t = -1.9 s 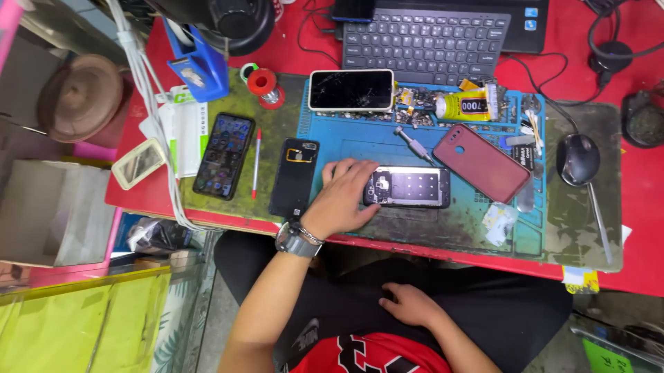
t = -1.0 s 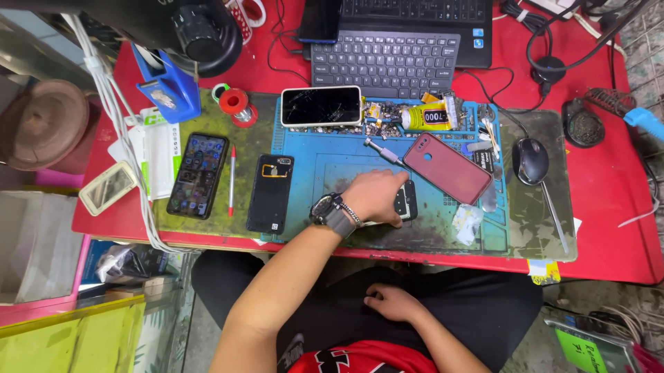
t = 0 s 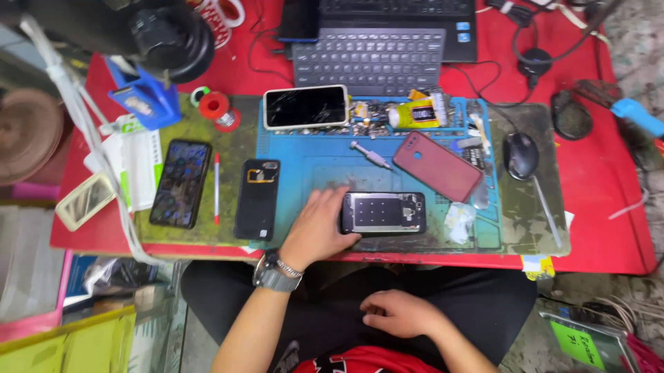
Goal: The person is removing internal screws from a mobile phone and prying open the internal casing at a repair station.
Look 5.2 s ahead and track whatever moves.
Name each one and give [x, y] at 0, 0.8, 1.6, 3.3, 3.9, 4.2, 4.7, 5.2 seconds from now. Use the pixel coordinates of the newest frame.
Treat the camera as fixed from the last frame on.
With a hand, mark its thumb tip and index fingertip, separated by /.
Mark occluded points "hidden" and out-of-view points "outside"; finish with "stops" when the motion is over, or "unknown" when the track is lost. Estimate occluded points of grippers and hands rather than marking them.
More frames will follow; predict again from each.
silver precision screwdriver: [371, 156] [376, 154] [363, 160] [380, 169] stops
long metal tweezers: [547, 211] [547, 211] [547, 211] hidden [355, 205] [351, 201] [351, 202] [359, 200]
right hand: [366, 319]/[362, 312] [370, 167]/[393, 125] [363, 170]/[372, 136] [534, 200]/[537, 195] [381, 224]/[370, 213] [377, 224]/[367, 213] [363, 229]/[361, 214] [378, 217]/[377, 206]

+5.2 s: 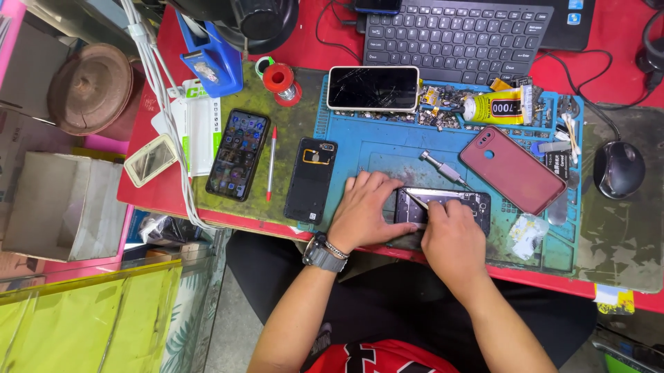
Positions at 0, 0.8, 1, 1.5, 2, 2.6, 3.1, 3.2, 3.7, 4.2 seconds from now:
right hand: [432, 219]/[433, 207] [427, 219]/[424, 199] [430, 212]/[427, 207] [429, 211]/[428, 204] [427, 210]/[426, 202] [433, 207]/[429, 202] [427, 208]/[425, 202] stops

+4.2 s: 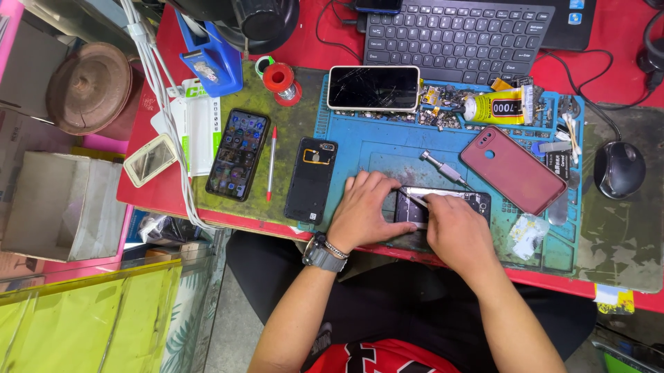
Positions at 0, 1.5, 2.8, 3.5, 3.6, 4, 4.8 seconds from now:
silver precision screwdriver: [445, 169] [445, 169] [438, 146] [421, 161] [421, 162] [414, 168] [408, 179]
long metal tweezers: [416, 199] [410, 231] [628, 243] stops
left hand: [414, 231]/[398, 188] [383, 216]/[388, 218] [397, 285]/[394, 283] [409, 203]/[409, 183] [409, 204]/[409, 185] [409, 206]/[409, 188] [406, 208]/[406, 190]
right hand: [428, 209]/[425, 200] [424, 238]/[432, 243] [430, 172]/[450, 125] [419, 173]/[425, 142] [419, 173]/[424, 142] [415, 177]/[411, 153] [408, 178]/[407, 169]

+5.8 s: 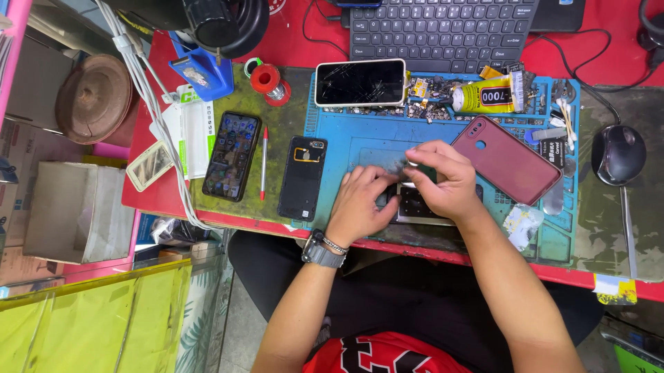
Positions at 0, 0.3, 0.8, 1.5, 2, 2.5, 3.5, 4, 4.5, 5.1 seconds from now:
silver precision screwdriver: [406, 169] [406, 161] [409, 163] [400, 169] [394, 186] [400, 182] [400, 184] [407, 166] [398, 174] [395, 195]
left hand: [397, 201]/[398, 182] [398, 198]/[398, 181] [390, 200]/[389, 195] [347, 189]/[350, 185] [343, 189]/[349, 182] [348, 179]/[350, 175] [386, 210]/[389, 195] [387, 203]/[387, 198] [342, 183]/[347, 178] [343, 183]/[349, 174]
right hand: [408, 168]/[407, 156] [407, 166]/[412, 147] [409, 169]/[417, 143] [400, 174]/[400, 156] [391, 194]/[388, 178] [402, 183]/[395, 176] [399, 185]/[396, 175] [403, 175]/[403, 149] [397, 183]/[392, 161] [393, 203]/[388, 192]

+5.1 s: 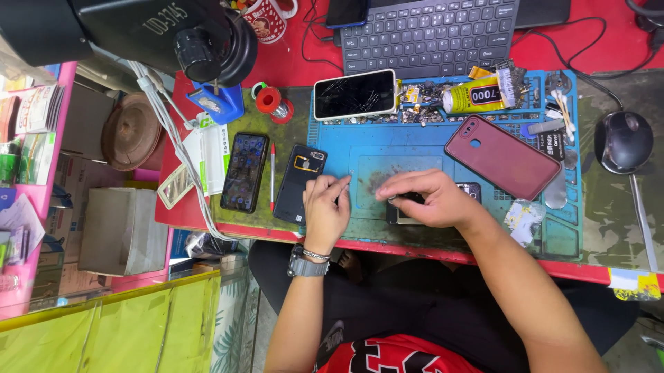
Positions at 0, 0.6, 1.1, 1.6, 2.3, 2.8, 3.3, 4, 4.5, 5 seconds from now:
silver precision screwdriver: [388, 197] [393, 196] [397, 183] [390, 195] [386, 214] [383, 224] [381, 225] [384, 219] [391, 194] [394, 186]
left hand: [345, 189]/[351, 181] [394, 219]/[394, 207] [396, 215]/[396, 210] [355, 190]/[355, 188] [347, 186]/[351, 179] [352, 186]/[353, 183] [359, 202]/[366, 196] [394, 232]/[388, 224] [393, 230]/[391, 220] [388, 224]/[388, 221]
right hand: [387, 205]/[380, 195] [391, 199]/[387, 190] [399, 191]/[394, 173] [388, 204]/[379, 188] [382, 220]/[376, 213] [383, 232]/[370, 223] [381, 230]/[373, 224] [385, 222]/[377, 215] [392, 203]/[385, 184] [393, 197]/[388, 174]

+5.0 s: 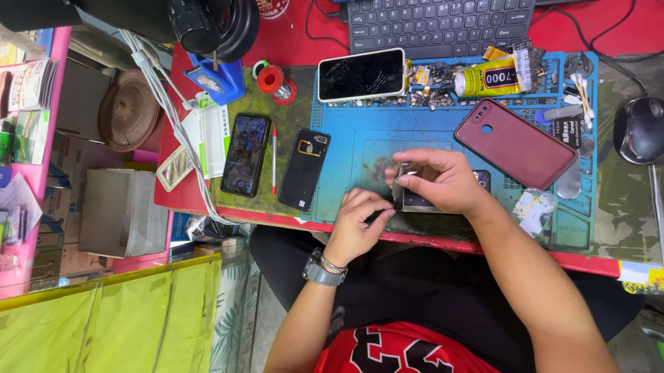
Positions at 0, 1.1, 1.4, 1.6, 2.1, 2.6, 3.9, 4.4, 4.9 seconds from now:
silver precision screwdriver: [399, 172] [401, 194] [402, 192] [402, 192] [401, 193] [400, 193] [426, 131] [399, 176] [396, 192]
left hand: [392, 211]/[392, 208] [380, 200]/[383, 197] [384, 197]/[382, 201] [386, 198]/[383, 203] [383, 201]/[381, 204] [388, 204]/[384, 207] [354, 177]/[353, 173] [396, 215]/[400, 200] [397, 221]/[402, 210]
right hand: [398, 183]/[394, 159] [392, 201]/[389, 202] [393, 198]/[390, 200] [392, 198]/[391, 202] [392, 202]/[392, 203] [395, 200]/[395, 203] [422, 149]/[429, 110] [398, 191]/[392, 159] [394, 201]/[385, 182]

